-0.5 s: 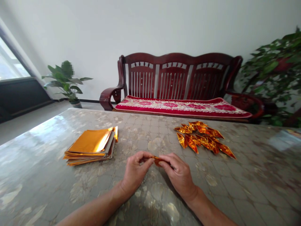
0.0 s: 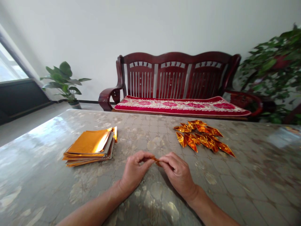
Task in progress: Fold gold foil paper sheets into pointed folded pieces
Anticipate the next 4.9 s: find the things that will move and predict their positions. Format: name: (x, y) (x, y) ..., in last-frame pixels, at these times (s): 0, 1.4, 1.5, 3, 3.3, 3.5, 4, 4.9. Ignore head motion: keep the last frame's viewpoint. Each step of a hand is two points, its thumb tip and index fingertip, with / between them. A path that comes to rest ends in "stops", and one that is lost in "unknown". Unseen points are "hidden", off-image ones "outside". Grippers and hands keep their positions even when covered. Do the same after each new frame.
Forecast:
folded gold foil paper piece: (157, 161) (158, 164) (160, 166) (158, 164) (159, 166) stops
left hand: (152, 159)/(154, 158) (155, 161)/(157, 164) (154, 160)/(155, 166) (149, 159)/(149, 165) (150, 160)/(149, 165) (150, 159)/(149, 165) (154, 162)/(153, 164) (151, 159)/(151, 163)
right hand: (162, 161)/(159, 162) (160, 160)/(158, 165) (161, 159)/(159, 164) (166, 160)/(157, 158) (166, 160)/(159, 163) (166, 160)/(159, 163) (162, 160)/(163, 168) (160, 161)/(159, 167)

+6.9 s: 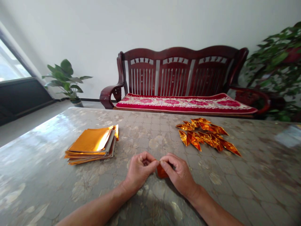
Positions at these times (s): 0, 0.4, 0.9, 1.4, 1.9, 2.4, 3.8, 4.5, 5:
folded gold foil paper piece: (161, 170) (161, 170) (162, 165) (163, 166) (159, 154) (160, 157) (158, 159) (158, 157) (161, 160)
left hand: (159, 162)/(155, 165) (158, 157)/(155, 166) (160, 160)/(153, 161) (162, 160)/(155, 162) (152, 150)/(148, 154) (155, 156)/(150, 160) (156, 159)/(149, 163) (154, 155)/(146, 159) (155, 156)/(150, 161)
right hand: (162, 161)/(161, 167) (161, 163)/(162, 169) (163, 157)/(162, 162) (163, 157)/(162, 164) (174, 150)/(165, 151) (167, 156)/(165, 156) (163, 156)/(163, 156) (166, 156)/(160, 153) (169, 157)/(173, 163)

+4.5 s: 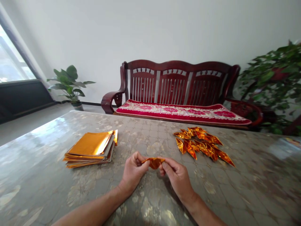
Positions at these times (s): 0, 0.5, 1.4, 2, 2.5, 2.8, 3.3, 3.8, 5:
folded gold foil paper piece: (155, 163) (158, 166) (156, 168) (158, 168) (158, 167) (159, 167) (157, 169) (154, 168) (154, 165)
left hand: (151, 161)/(144, 164) (152, 162)/(147, 167) (149, 166)/(149, 161) (153, 171)/(162, 171) (156, 175)/(161, 172) (156, 175)/(160, 173) (151, 170)/(161, 172) (145, 166)/(145, 164) (146, 164)/(153, 162)
right hand: (162, 162)/(157, 159) (165, 164)/(169, 170) (163, 165)/(163, 163) (164, 163)/(159, 162) (163, 163)/(162, 163) (164, 161)/(164, 162) (164, 161)/(161, 161) (163, 162)/(163, 164) (165, 164)/(157, 162)

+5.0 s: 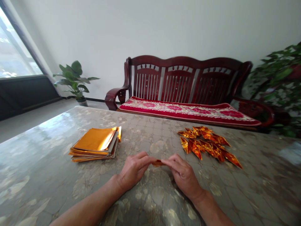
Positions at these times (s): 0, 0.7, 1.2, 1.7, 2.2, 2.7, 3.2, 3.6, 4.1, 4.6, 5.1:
folded gold foil paper piece: (158, 163) (157, 166) (160, 164) (159, 168) (160, 168) (159, 168) (160, 167) (160, 169) (161, 170) (161, 172) (160, 169)
left hand: (150, 163)/(157, 161) (151, 164)/(153, 167) (152, 163)/(155, 165) (155, 169)/(158, 171) (157, 170)/(160, 171) (156, 169)/(160, 170) (157, 169)/(161, 170) (157, 170)/(159, 173) (158, 172)/(160, 175) (159, 173)/(160, 177) (156, 168)/(158, 169)
right hand: (170, 164)/(161, 161) (166, 169)/(160, 169) (171, 167)/(164, 167) (167, 171)/(161, 170) (166, 171)/(160, 169) (167, 171)/(158, 166) (166, 172)/(159, 171) (165, 171)/(160, 174) (166, 171)/(159, 171) (165, 170)/(160, 167) (165, 168)/(161, 166)

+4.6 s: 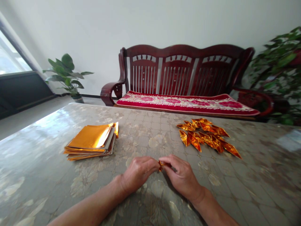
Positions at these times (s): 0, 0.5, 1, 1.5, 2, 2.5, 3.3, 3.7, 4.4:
folded gold foil paper piece: (160, 166) (159, 163) (160, 165) (159, 166) (158, 167) (158, 164) (158, 160) (158, 160) (158, 156)
left hand: (158, 167)/(159, 171) (155, 162)/(157, 163) (157, 162)/(158, 167) (156, 162)/(159, 166) (155, 162)/(156, 167) (154, 165)/(154, 170) (156, 159)/(158, 161) (157, 159)/(159, 162) (152, 156)/(156, 157)
right hand: (164, 164)/(159, 162) (164, 161)/(160, 161) (164, 160)/(163, 161) (163, 161)/(162, 164) (162, 160)/(162, 164) (164, 164)/(162, 167) (163, 160)/(159, 162) (163, 160)/(160, 163) (168, 158)/(161, 158)

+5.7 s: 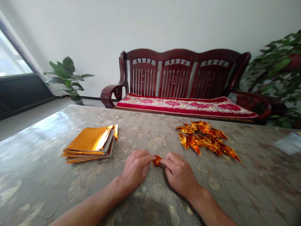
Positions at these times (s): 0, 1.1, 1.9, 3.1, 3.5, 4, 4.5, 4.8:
left hand: (149, 159)/(158, 160) (148, 159)/(152, 161) (148, 160)/(148, 160) (149, 158)/(152, 149) (146, 157)/(151, 148) (150, 155)/(150, 148) (148, 156)/(149, 150) (148, 155)/(148, 157)
right hand: (167, 163)/(159, 165) (169, 163)/(161, 161) (169, 163)/(159, 155) (167, 160)/(162, 155) (170, 156)/(164, 152) (171, 157)/(164, 153) (170, 159)/(163, 156) (169, 159)/(163, 158)

